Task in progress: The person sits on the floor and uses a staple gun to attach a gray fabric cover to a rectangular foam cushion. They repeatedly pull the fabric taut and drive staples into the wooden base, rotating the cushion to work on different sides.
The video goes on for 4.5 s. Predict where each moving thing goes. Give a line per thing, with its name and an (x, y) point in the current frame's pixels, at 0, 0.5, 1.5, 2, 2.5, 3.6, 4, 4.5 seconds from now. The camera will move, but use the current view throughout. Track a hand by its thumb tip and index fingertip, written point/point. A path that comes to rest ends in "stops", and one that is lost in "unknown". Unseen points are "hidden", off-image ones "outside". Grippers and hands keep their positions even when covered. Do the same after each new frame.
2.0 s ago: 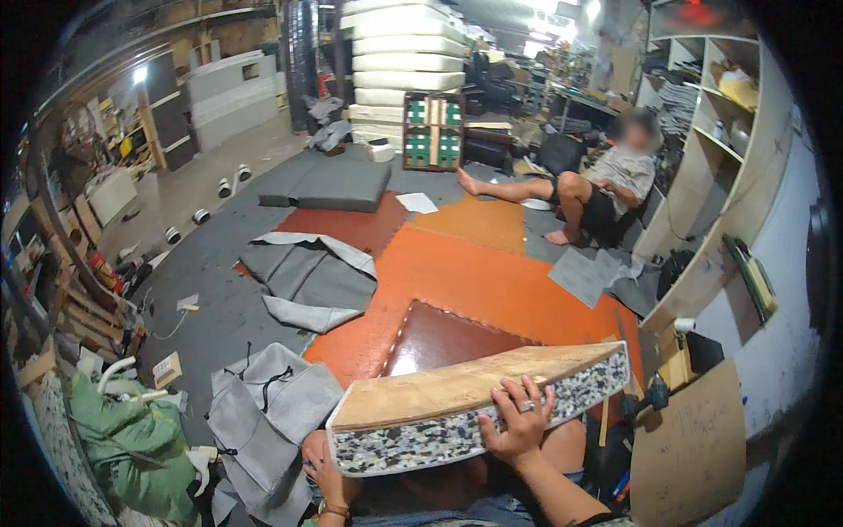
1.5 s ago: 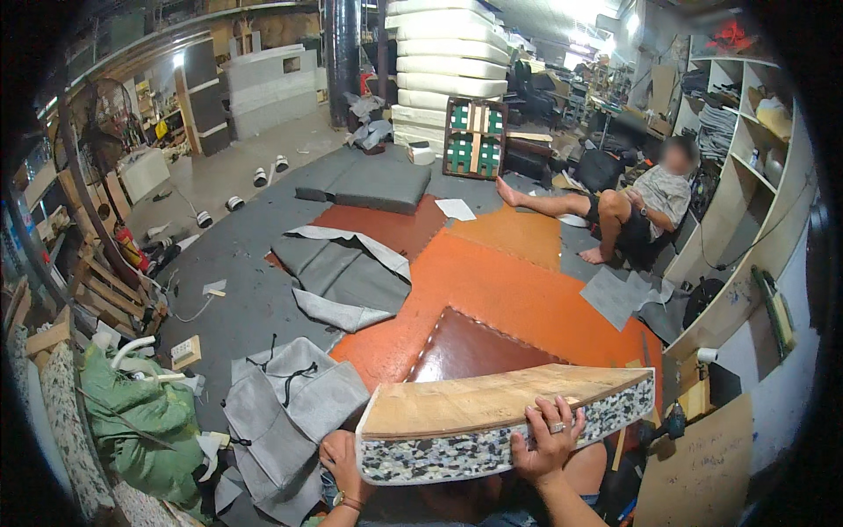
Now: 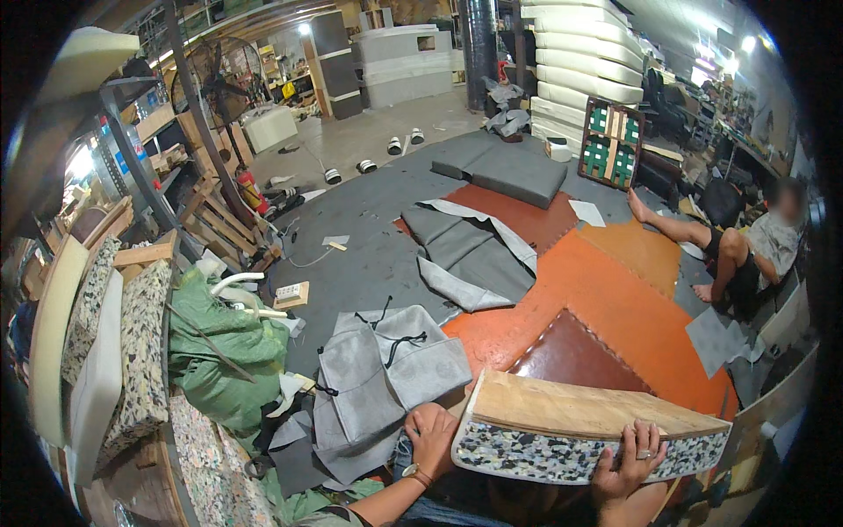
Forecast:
foam cushion with plywood base: (586, 426) (587, 426) (601, 437) (617, 442) (605, 441) (595, 426) (604, 429) (601, 431)
left hand: (456, 439)/(455, 416) (459, 439)/(454, 417) (434, 435)/(416, 409) (438, 431)/(418, 404) (436, 436)/(417, 410) unknown
right hand: (609, 449)/(629, 432) (608, 450)/(628, 434) (595, 448)/(615, 432) (622, 456)/(638, 438) (644, 509)/(654, 497) (569, 464)/(587, 453) (568, 475)/(583, 464) (570, 472)/(585, 462)

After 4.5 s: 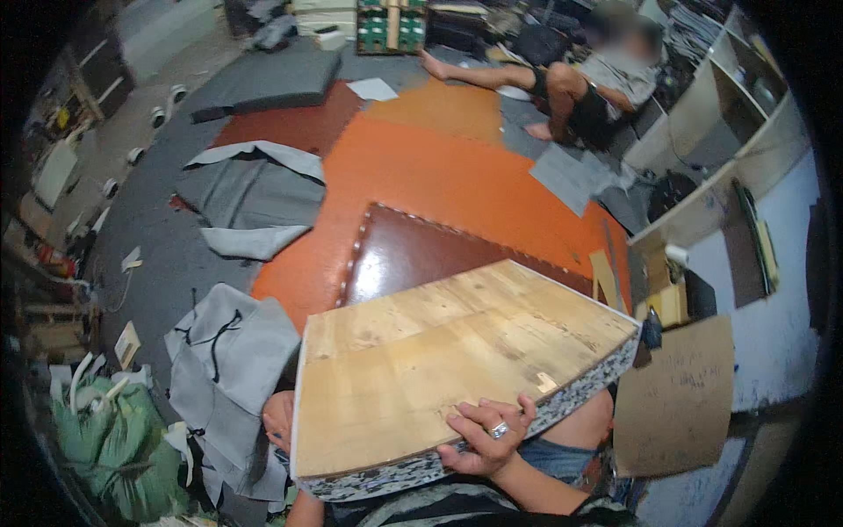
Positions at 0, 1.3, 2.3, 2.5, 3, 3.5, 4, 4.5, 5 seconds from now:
foam cushion with plywood base: (454, 375) (409, 381) (410, 367) (412, 368) (397, 350) (409, 355) (422, 349) (403, 233) (426, 204)
gray fabric cover with black cords: (227, 369) (227, 369) (181, 347) (129, 329) (208, 379) (201, 371) (189, 359) (183, 443) (333, 312)
left hand: (317, 423)/(290, 402) (324, 424)/(302, 405) (109, 371)/(113, 365) (68, 393)/(71, 377) (173, 449)/(173, 449) (157, 439)/(152, 438) (133, 412)/(121, 395) outside/(181, 508) (316, 229)/(307, 224)
right hand: (437, 442)/(453, 420) (417, 373)/(427, 353) (409, 384)/(423, 366) (406, 385)/(420, 367) (408, 397)/(426, 379) (409, 404)/(425, 384) (400, 387)/(414, 367) (361, 148)/(374, 151) (358, 283)/(400, 226)

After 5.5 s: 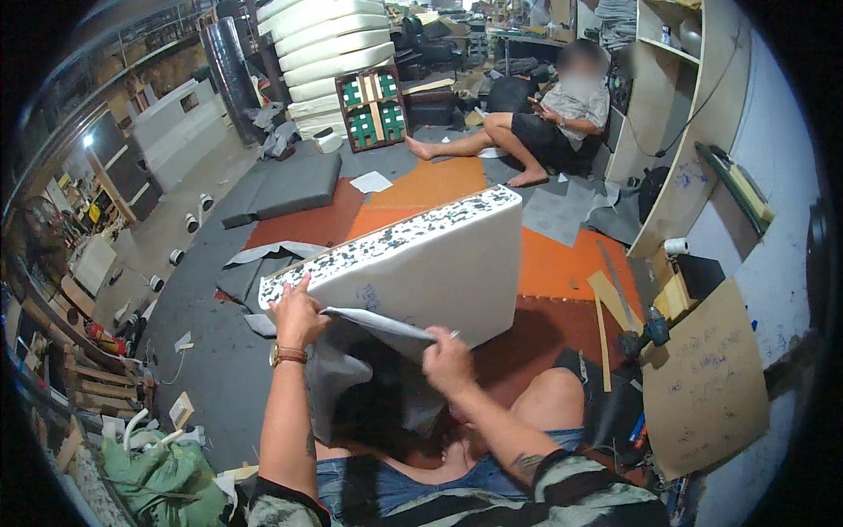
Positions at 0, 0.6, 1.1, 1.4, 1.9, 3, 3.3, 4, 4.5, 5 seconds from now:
foam cushion with plywood base: (408, 279) (404, 253) (401, 251) (401, 256) (402, 270) (400, 265) (401, 275) (397, 198) (305, 246) (322, 298)
gray fabric cover with black cords: (375, 375) (433, 349) (425, 339) (427, 340) (426, 340) (415, 326) (412, 330) (385, 271) (271, 279) (262, 311)
left hand: (328, 321)/(323, 310) (319, 321)/(314, 311) (304, 314)/(295, 295) (303, 328)/(291, 322) (283, 352)/(274, 355) (272, 340)/(269, 339) (275, 344)/(271, 343) (406, 266)/(376, 259) (302, 284)/(317, 279) (295, 384)/(301, 364)
right hand: (433, 344)/(429, 326) (534, 266)/(548, 251) (543, 255)/(544, 249) (529, 253)/(533, 247) (527, 238)/(529, 235) (532, 238)/(529, 217) (540, 252)/(541, 229) (497, 233)/(510, 216) (307, 334)/(331, 285) (304, 439)/(339, 375)

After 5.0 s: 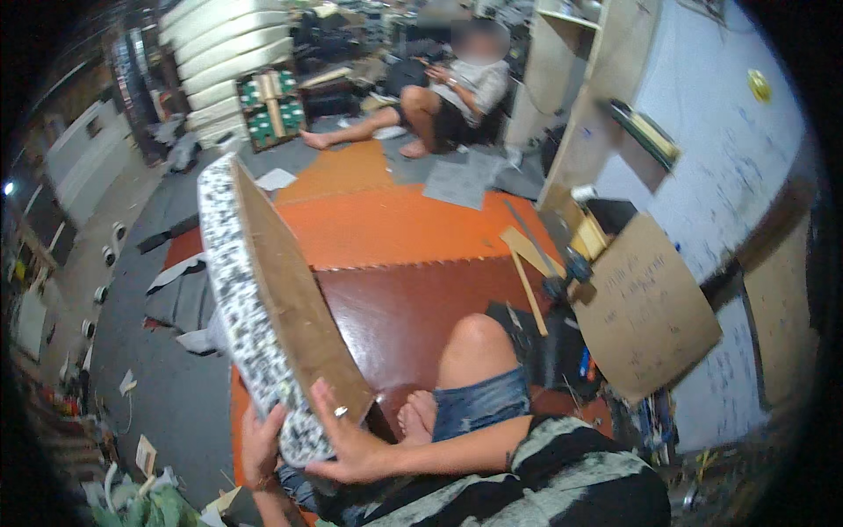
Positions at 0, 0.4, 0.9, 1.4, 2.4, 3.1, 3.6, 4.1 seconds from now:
foam cushion with plywood base: (279, 310) (346, 306) (302, 315) (317, 334) (321, 304) (268, 314) (273, 310) (277, 305)
gray fabric cover with black cords: (221, 340) (319, 467) (339, 464) (342, 475) (302, 442) hidden hidden hidden
long metal upholstery needle: hidden (593, 369) (565, 391) (566, 403) (475, 316) (360, 309) (350, 304) (351, 304)
left hand: (279, 404)/(275, 384) (282, 372)/(277, 356) (233, 380)/(221, 362) (244, 400)/(234, 384) (288, 341)/(260, 331) (192, 350)/(187, 349) (198, 352)/(190, 351) (209, 355)/(194, 349)
right hand: (308, 457)/(319, 382) (343, 436)/(336, 363) (557, 398)/(557, 402) (575, 411)/(577, 408) (490, 331)/(487, 324) (379, 337)/(367, 321) (369, 327)/(355, 317) (377, 321)/(364, 316)

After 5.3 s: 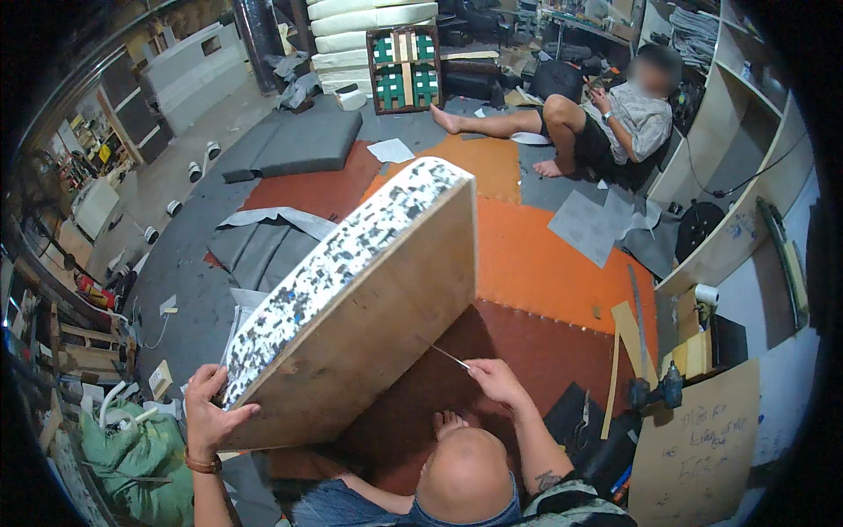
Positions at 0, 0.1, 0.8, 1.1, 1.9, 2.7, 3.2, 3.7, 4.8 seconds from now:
foam cushion with plywood base: (362, 310) (377, 319) (405, 330) (404, 327) (406, 321) (404, 321) (406, 322) (409, 321) (437, 351)
gray fabric cover with black cords: (245, 314) (251, 313) (272, 317) (275, 313) (275, 311) (275, 311) (276, 311) (280, 307) (320, 354)
long metal upholstery needle: (449, 356) (467, 368) (474, 368) (469, 368) (462, 363) (456, 359) (456, 353) (455, 353) hidden
left hand: (260, 408)/(226, 374) (273, 413)/(234, 370) (296, 403)/(260, 350) (292, 403)/(257, 348) (295, 405)/(257, 351) (296, 407)/(256, 351) (296, 405)/(257, 350) (296, 410)/(259, 353) (335, 469)/(283, 409)
right hand: (470, 370)/(464, 364) (485, 383)/(479, 375) (495, 394)/(490, 381) (491, 398)/(485, 386) (474, 379)/(473, 364) (466, 362)/(463, 357) (469, 363)/(462, 362) (470, 363)/(459, 367) (468, 381)/(466, 369)

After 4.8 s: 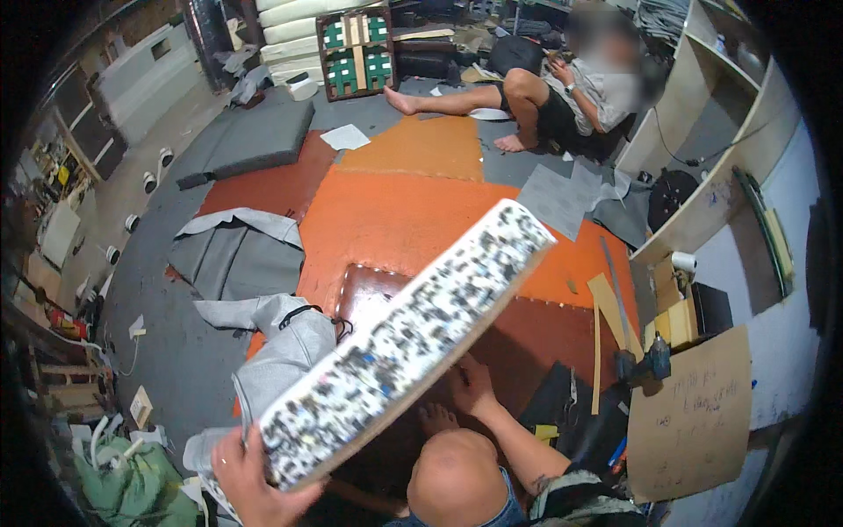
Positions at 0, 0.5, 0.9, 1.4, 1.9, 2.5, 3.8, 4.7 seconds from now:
foam cushion with plywood base: (408, 345) (436, 390) (438, 420) (420, 428) (422, 403) (409, 402) (417, 425) (400, 432)
gray fabric cover with black cords: (283, 362) (285, 399) (286, 419) (285, 422) (292, 411) (227, 345) (279, 385) (267, 398)
long metal upholstery needle: hidden (435, 317) (424, 340) (429, 329) (430, 331) (434, 328) stops
left hand: (319, 483)/(254, 427) (392, 518)/(324, 481) (385, 516)/(336, 486) (394, 522)/(334, 486) (294, 442)/(258, 407) (170, 293)/(196, 277) (306, 475)/(319, 434) (328, 485)/(340, 452)
right hand: (446, 369)/(442, 356) (481, 400)/(479, 388) (560, 303)/(560, 284) (427, 320)/(428, 305) (425, 319)/(425, 310) (432, 324)/(428, 321) (429, 314)/(424, 311) (427, 311)/(431, 311)

